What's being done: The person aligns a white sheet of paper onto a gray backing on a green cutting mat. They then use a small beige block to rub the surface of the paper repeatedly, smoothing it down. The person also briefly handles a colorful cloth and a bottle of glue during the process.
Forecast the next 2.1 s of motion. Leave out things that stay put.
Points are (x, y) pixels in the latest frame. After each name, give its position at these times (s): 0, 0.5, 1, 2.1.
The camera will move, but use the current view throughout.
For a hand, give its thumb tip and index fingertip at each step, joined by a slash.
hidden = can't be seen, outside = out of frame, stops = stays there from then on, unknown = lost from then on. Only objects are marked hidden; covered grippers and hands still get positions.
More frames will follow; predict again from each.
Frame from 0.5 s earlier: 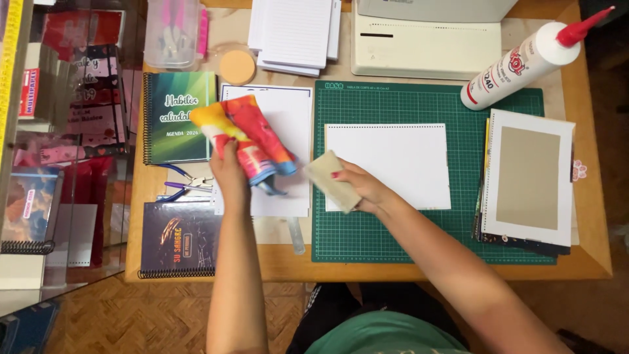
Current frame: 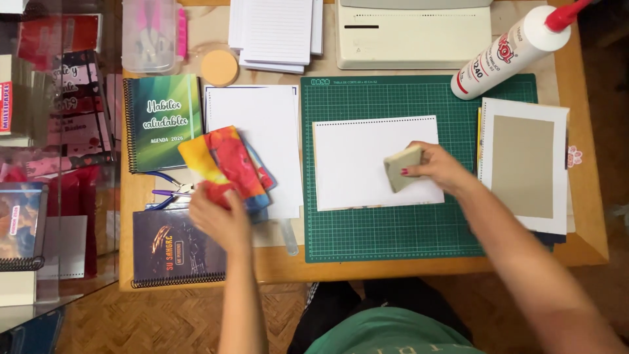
small beige block: (404, 167) (401, 183) (397, 189) (389, 178)
left hand: (231, 191)/(203, 183) (460, 217)/(450, 183) (461, 200)/(437, 169) (469, 207)/(440, 179)
right hand: (402, 174)/(403, 157) (407, 190)/(389, 181) (404, 193)/(392, 186) (399, 193)/(382, 197)

